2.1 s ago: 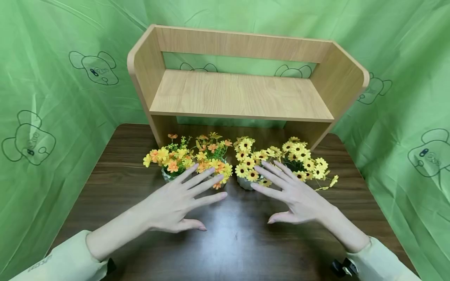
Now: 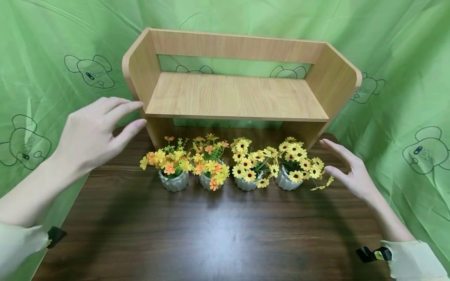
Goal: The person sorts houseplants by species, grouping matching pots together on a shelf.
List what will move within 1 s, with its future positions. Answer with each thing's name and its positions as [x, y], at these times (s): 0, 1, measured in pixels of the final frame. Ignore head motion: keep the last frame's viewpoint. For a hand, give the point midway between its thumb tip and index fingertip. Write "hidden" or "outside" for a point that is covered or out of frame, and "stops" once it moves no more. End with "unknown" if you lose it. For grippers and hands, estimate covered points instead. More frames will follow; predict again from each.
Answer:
left hand: [139, 112] [117, 69]
right hand: [326, 156] [339, 162]

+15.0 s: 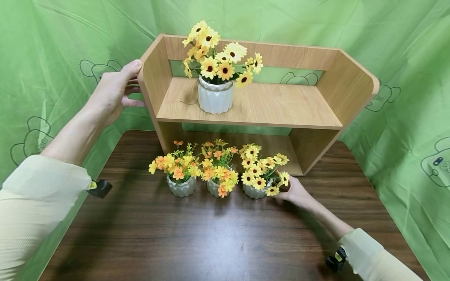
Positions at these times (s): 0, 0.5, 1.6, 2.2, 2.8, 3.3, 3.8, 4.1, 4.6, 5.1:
yellow daisies in white pot: [259, 172] [260, 172] [263, 171] [271, 170] [283, 163] [296, 156] [304, 142] [308, 128] [313, 102] [307, 87]
right hand: [272, 188] [263, 182] [266, 181] [279, 179] unknown

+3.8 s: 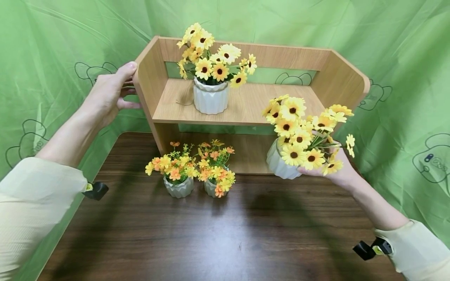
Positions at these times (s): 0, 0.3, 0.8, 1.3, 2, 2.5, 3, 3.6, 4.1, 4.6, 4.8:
yellow daisies in white pot: [298, 140] [302, 126] [305, 101] [300, 87] [293, 75] stops
right hand: [301, 150] [305, 139] [308, 114] [301, 99] [292, 84] [288, 86] [288, 86] [288, 88] [290, 90] [298, 92] [302, 99]

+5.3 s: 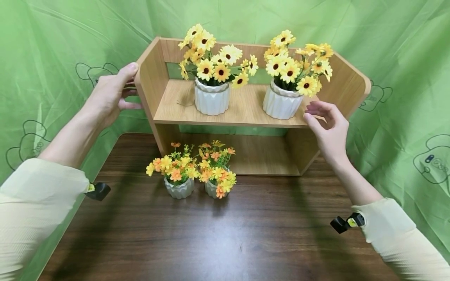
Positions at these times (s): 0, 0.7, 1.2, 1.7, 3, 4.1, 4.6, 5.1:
right hand: [309, 108] [304, 129] [286, 144] [274, 152] [236, 173] [222, 178] stops

